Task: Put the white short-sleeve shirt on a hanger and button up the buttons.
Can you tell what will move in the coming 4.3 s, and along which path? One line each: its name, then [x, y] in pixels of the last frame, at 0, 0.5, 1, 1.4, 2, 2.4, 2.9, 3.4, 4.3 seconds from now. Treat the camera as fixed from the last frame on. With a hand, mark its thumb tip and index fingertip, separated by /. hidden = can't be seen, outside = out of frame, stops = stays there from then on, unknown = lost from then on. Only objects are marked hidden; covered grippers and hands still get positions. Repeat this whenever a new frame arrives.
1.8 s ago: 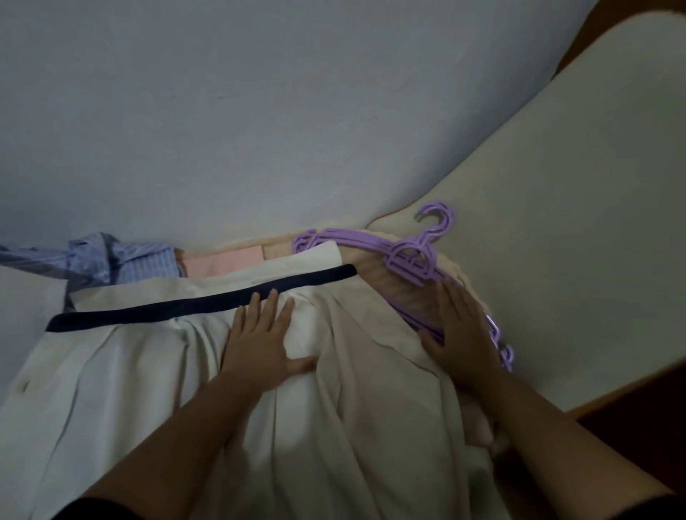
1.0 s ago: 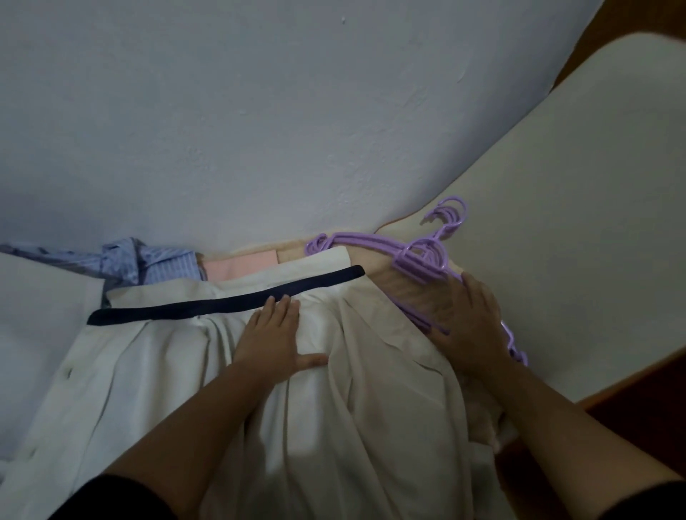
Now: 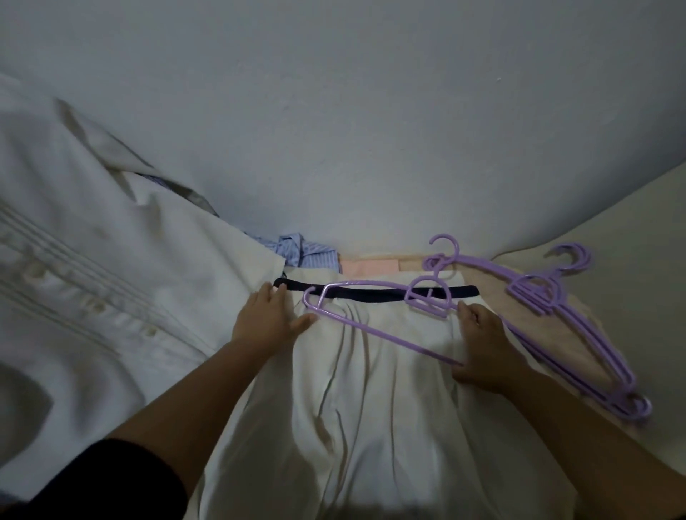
white shirt with navy collar band: [370, 407] [372, 410] [366, 413] [374, 410] [372, 400] [379, 403] [390, 394] [386, 389] [382, 391]
purple plastic hanger: [429, 297] [428, 300] [383, 299] [382, 298] [359, 296] [359, 294] [363, 285] [361, 272] [381, 281]
left hand: [316, 314]/[282, 284] [303, 292]/[308, 265] [322, 328]/[321, 318] [345, 327]/[334, 271] [352, 348]/[332, 277] [348, 345]/[333, 283] [349, 337]/[340, 273] [357, 324]/[336, 260] [370, 322]/[332, 272]
right hand: [443, 366]/[458, 297] [449, 375]/[459, 303] [408, 368]/[413, 295] [407, 366]/[412, 298] [423, 319]/[429, 286] [456, 308]/[463, 291] [491, 276]/[485, 258] [450, 293]/[445, 283] [427, 325]/[450, 304]

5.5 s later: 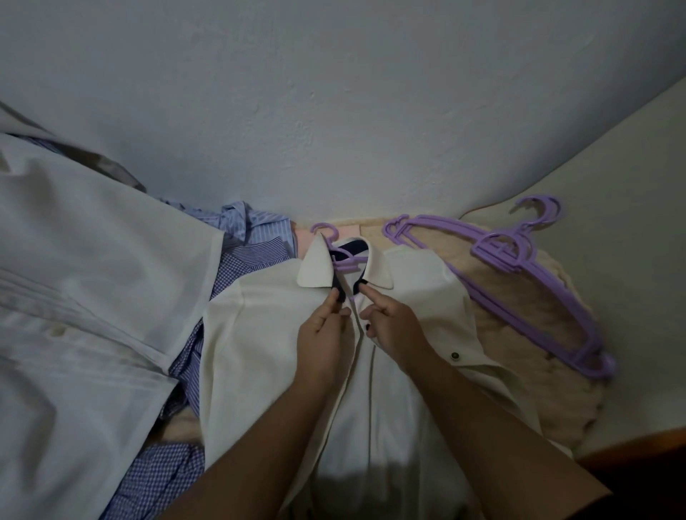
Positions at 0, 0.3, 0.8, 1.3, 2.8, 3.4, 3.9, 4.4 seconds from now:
white shirt with navy collar band: [354, 370] [353, 369] [358, 379] [358, 377] [352, 380] [351, 382] [351, 379] [360, 383]
left hand: [341, 315]/[338, 289] [344, 298]/[324, 278] [362, 343]/[352, 310] [358, 346]/[346, 319] [344, 332]/[347, 309] [349, 332]/[353, 313] [350, 335]/[353, 317] [371, 399]/[360, 387]
right hand: [372, 311]/[358, 285] [371, 306]/[356, 287] [375, 329]/[369, 318] [365, 331]/[366, 329] [361, 328]/[351, 325] [359, 326]/[355, 326] [364, 332]/[357, 327] [399, 368]/[394, 365]

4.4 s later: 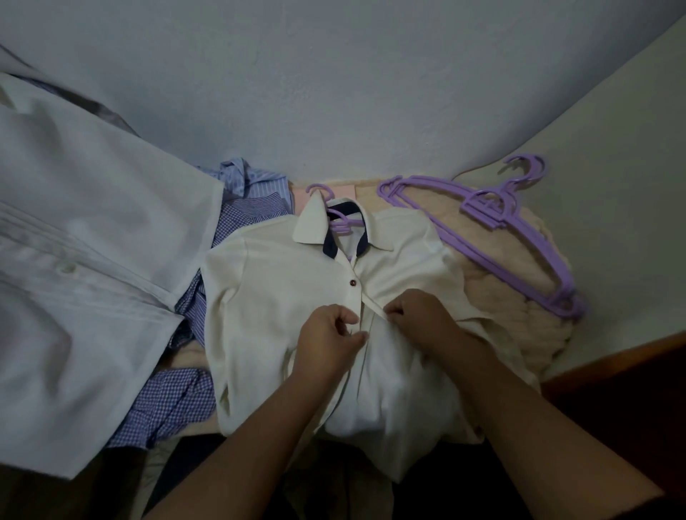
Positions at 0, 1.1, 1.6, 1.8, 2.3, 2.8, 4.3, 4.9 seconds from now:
left hand: [363, 333]/[354, 324] [342, 324]/[338, 293] [336, 324]/[348, 298] [342, 322]/[349, 298] [352, 330]/[352, 301] [343, 315]/[353, 299] [326, 340]/[334, 313] [342, 344]/[347, 318]
right hand: [390, 309]/[385, 309] [358, 318]/[352, 315] [362, 322]/[354, 319] [362, 324]/[354, 321] [357, 316]/[352, 321] [356, 313]/[357, 307] [346, 333]/[340, 334] [355, 340]/[349, 336]

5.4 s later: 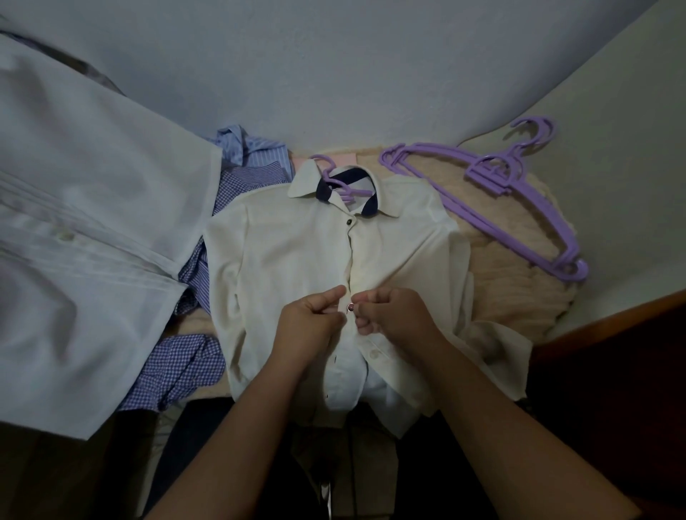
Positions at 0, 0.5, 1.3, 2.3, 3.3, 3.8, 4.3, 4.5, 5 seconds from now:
left hand: [342, 317]/[346, 286] [347, 314]/[350, 290] [349, 301]/[356, 285] [347, 314]/[354, 300] [354, 322]/[353, 302] [354, 314]/[353, 290] [354, 317]/[355, 295] [353, 319]/[352, 297] [343, 317]/[353, 306]
right hand: [356, 309]/[352, 303] [359, 310]/[352, 305] [362, 294]/[364, 292] [365, 309]/[359, 301] [363, 312]/[361, 314] [362, 295]/[358, 300] [365, 307]/[363, 304] [361, 310]/[359, 307] [357, 307]/[356, 307]

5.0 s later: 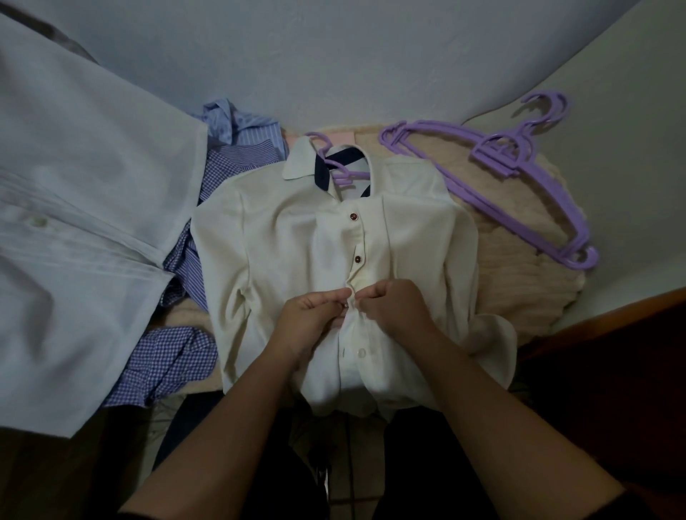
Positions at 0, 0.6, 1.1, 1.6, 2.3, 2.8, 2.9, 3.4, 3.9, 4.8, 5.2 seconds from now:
white shirt with navy collar band: [348, 276] [349, 275] [348, 276] [344, 266] [346, 279] [347, 284] [347, 283] [347, 279] [341, 278] [311, 218] [318, 226]
left hand: [341, 307]/[351, 295] [353, 311]/[352, 290] [352, 305]/[353, 288] [344, 234]/[349, 225] [342, 318]/[346, 293] [347, 328]/[337, 342] [343, 319]/[334, 340] [322, 295]/[316, 264] [290, 246]/[288, 219] [294, 182]/[270, 127] [333, 205]/[342, 205]
right hand: [355, 297]/[354, 297] [353, 297]/[353, 302] [357, 297]/[357, 297] [357, 238]/[354, 232] [361, 318]/[355, 310] [358, 333]/[359, 323] [360, 327]/[361, 320] [369, 281]/[382, 231] [363, 256]/[362, 236] [350, 154]/[348, 139] [353, 233]/[352, 202]

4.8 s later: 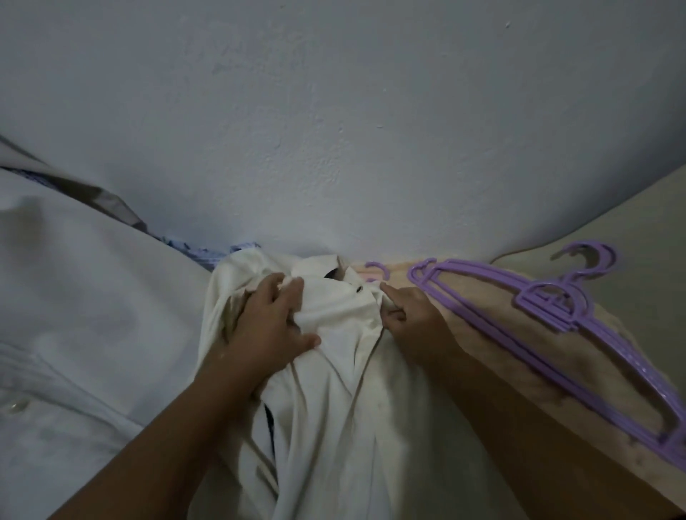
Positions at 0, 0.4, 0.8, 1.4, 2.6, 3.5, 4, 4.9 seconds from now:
white shirt with navy collar band: [338, 381] [350, 412] [363, 439] [363, 434] [367, 447] [367, 439] [366, 438] [363, 471]
left hand: [319, 335]/[297, 275] [371, 395]/[380, 387] [338, 462]/[358, 433] [345, 417]/[365, 394] [373, 424]/[390, 411] [375, 420]/[377, 398] [366, 415]/[370, 402] outside
right hand: [383, 310]/[379, 286] [392, 414]/[390, 374] [397, 477]/[395, 428] [379, 403]/[383, 383] [392, 416]/[384, 412] [390, 404]/[377, 389] [385, 415]/[374, 395] outside/[383, 506]

